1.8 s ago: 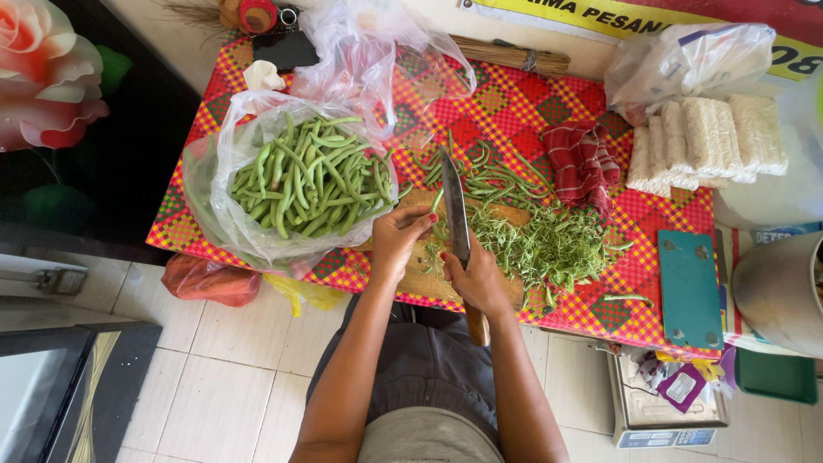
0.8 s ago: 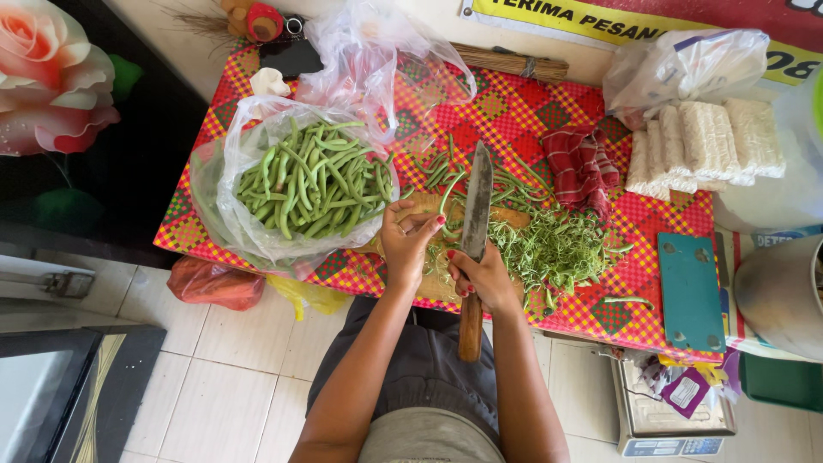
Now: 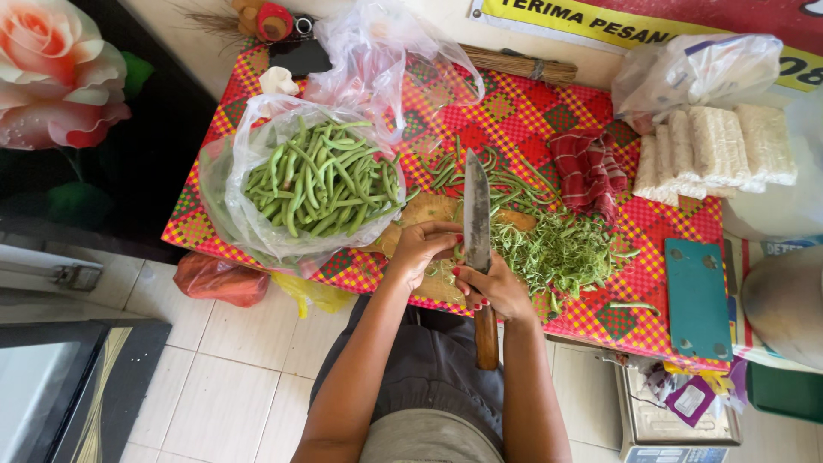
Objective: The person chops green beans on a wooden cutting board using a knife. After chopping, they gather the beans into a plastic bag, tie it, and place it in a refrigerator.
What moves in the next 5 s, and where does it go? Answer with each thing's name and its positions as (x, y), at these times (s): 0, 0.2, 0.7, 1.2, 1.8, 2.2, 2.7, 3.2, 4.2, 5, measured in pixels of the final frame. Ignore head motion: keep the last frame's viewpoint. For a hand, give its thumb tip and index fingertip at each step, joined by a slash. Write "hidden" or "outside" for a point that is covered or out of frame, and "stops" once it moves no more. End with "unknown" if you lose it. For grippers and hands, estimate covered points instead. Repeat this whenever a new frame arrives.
large knife with wooden handle: (478, 256) (500, 245) (577, 246) (615, 274) (625, 298) (611, 298) (622, 308) (622, 305) (500, 221) (491, 238)
green bean: hidden hidden hidden hidden hidden hidden hidden (494, 185) (466, 229) (468, 257)
left hand: (454, 236)/(459, 227) (451, 241)/(454, 234) (293, 170)/(286, 161) (464, 244)/(470, 227) (490, 269)/(498, 264) (490, 214)/(501, 211) (494, 207)/(501, 204) (482, 176)/(476, 172) (453, 236)/(453, 230) (465, 260)/(466, 254)
right hand: (457, 269)/(459, 263) (475, 257)/(480, 256) (552, 244)/(555, 221) (587, 275)/(598, 258) (600, 294)/(614, 294) (579, 291)/(609, 286) (592, 299)/(615, 286) (595, 299)/(610, 283) (485, 229)/(482, 214) (485, 249)/(487, 235)

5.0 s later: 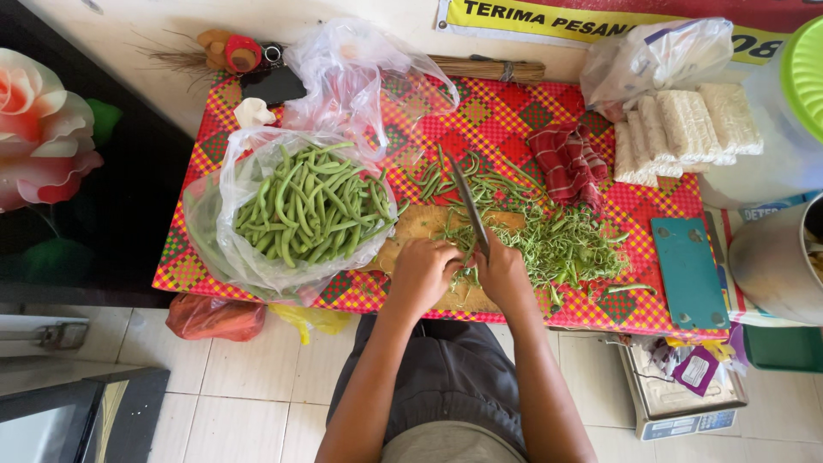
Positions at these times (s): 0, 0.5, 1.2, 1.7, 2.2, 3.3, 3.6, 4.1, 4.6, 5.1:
large knife with wooden handle: (482, 239) (515, 240) (486, 246) (479, 247) (470, 258) (575, 252) (568, 265) (565, 265) (525, 246) (488, 261)
green bean: (463, 261) (444, 220) (419, 233) (427, 236) (447, 248) hidden hidden hidden hidden hidden
green bean: hidden hidden hidden hidden hidden hidden hidden (479, 189) (493, 230) (466, 260)
left hand: (460, 265)/(460, 259) (442, 237)/(444, 226) (448, 242)/(445, 232) (458, 247)/(454, 238) (445, 244)/(448, 237) (439, 218)/(453, 205) (491, 203)/(504, 196) (475, 197)/(476, 183) (473, 235)/(481, 225) (454, 266)/(461, 257)
right hand: (478, 251)/(478, 237) (494, 245)/(487, 248) (471, 254)/(472, 229) (462, 255)/(464, 249) (457, 275)/(460, 262) (547, 252)/(542, 249) (541, 264)/(535, 266) (539, 264)/(533, 263) (514, 255)/(517, 237) (475, 267)/(477, 269)

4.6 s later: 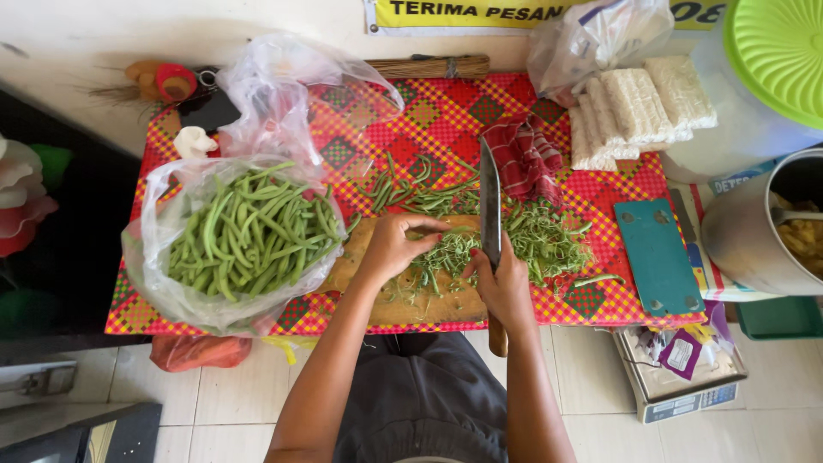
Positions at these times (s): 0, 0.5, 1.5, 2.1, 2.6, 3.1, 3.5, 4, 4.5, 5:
large knife with wooden handle: (491, 244) (456, 263) (469, 249) (460, 249) (494, 241) (524, 248) (519, 248) (445, 253) (443, 255) (459, 254)
green bean: (458, 231) (433, 266) (391, 247) (350, 245) hidden hidden hidden hidden hidden hidden
green bean: hidden hidden hidden hidden hidden hidden (416, 182) (425, 253) stops
left hand: (438, 239)/(445, 227) (419, 274)/(424, 264) (383, 253)/(377, 242) (344, 253)/(335, 239) (244, 220)/(227, 201) (438, 207)/(437, 198) (417, 190)/(417, 181) (416, 253)/(414, 244) (414, 258)/(417, 258) (413, 251)/(414, 239)
right hand: (480, 255)/(483, 236) (443, 271)/(446, 273) (456, 255)/(452, 226) (446, 259)/(440, 235) (483, 251)/(475, 229) (509, 254)/(505, 229) (503, 253)/(501, 230) (438, 262)/(443, 239) (434, 262)/(436, 246) (439, 259)/(443, 257)

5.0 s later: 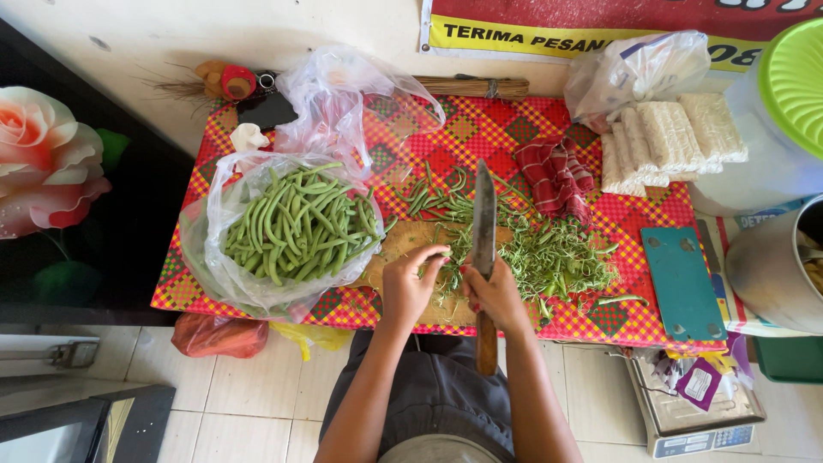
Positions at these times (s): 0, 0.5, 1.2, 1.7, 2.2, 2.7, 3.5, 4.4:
large knife with wooden handle: (484, 265) (471, 264) (484, 263) (507, 258) (532, 261) (541, 264) (540, 272) (483, 274)
green bean: hidden hidden hidden hidden hidden hidden (439, 217) (461, 274)
left hand: (441, 258)/(443, 246) (442, 258)/(444, 251) (452, 264)/(460, 255) (370, 224)/(365, 214) (307, 237)/(301, 222) (331, 248)/(339, 239) (431, 224)/(433, 211) (454, 278)/(456, 268)
right hand: (464, 269)/(468, 267) (459, 271)/(464, 247) (467, 271)/(471, 267) (488, 264)/(483, 260) (511, 268)/(504, 269) (519, 267)/(511, 264) (519, 277)/(512, 271) (473, 280)/(476, 270)

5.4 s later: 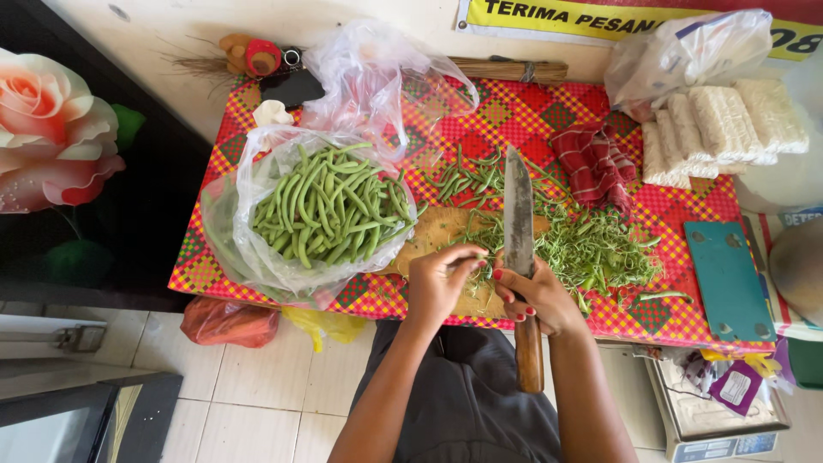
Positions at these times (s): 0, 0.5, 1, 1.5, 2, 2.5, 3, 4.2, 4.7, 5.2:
large knife with wooden handle: (519, 264) (541, 258) (514, 255) (544, 254) (484, 274) (482, 287) (497, 298) (585, 257) (611, 277) (611, 289)
green bean: (480, 262) (468, 254) (456, 266) (422, 245) (456, 267) (457, 283) (473, 299) hidden hidden hidden
left hand: (477, 259)/(481, 249) (460, 260)/(460, 250) (454, 268)/(454, 258) (407, 255)/(402, 248) (443, 274)/(441, 270) (444, 291)/(442, 290) (461, 300)/(462, 293) (321, 212)/(313, 196) (345, 215)/(345, 202) (465, 201)/(472, 190)
right hand: (499, 272)/(499, 269) (513, 273)/(505, 251) (488, 276)/(489, 285) (523, 261)/(524, 249) (473, 286)/(479, 262) (467, 299)/(471, 292) (478, 312)/(478, 302) (563, 261)/(560, 267) (583, 276)/(574, 274) (586, 286)/(577, 282)

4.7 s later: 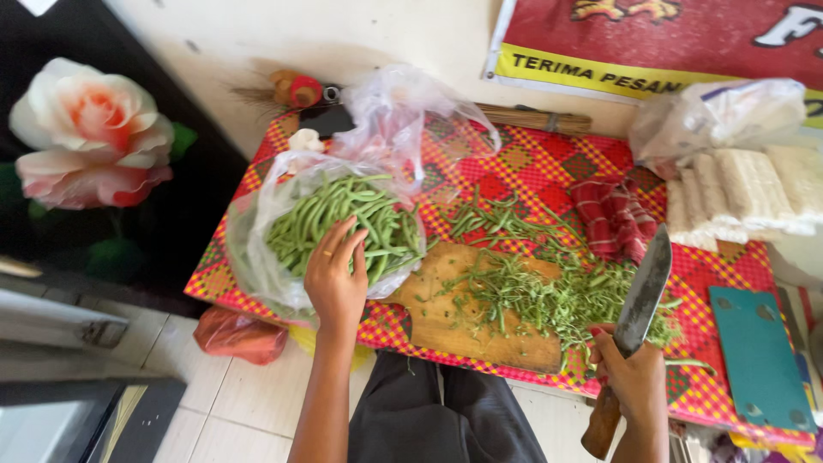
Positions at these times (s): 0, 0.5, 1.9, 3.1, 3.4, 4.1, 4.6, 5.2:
large knife with wooden handle: (630, 337) (630, 350) (508, 304) (508, 295) (495, 291) (503, 295) (498, 308) (584, 292)
green bean: hidden hidden (483, 289) (461, 265) (466, 277) (473, 288) (472, 289) (485, 298)
left hand: (360, 242)/(361, 229) (482, 242)/(489, 232) (471, 296)/(472, 295) (464, 273)/(463, 260) (468, 282)/(471, 270) (473, 291)/(478, 278) (461, 281)/(464, 269) (475, 298)/(483, 293)
right hand: (599, 332)/(591, 329) (603, 343)/(593, 338) (489, 301)/(493, 300) (497, 295)/(499, 270) (484, 292)/(488, 278) (483, 297)/(488, 300) (480, 309)/(480, 291) (559, 289)/(561, 284)

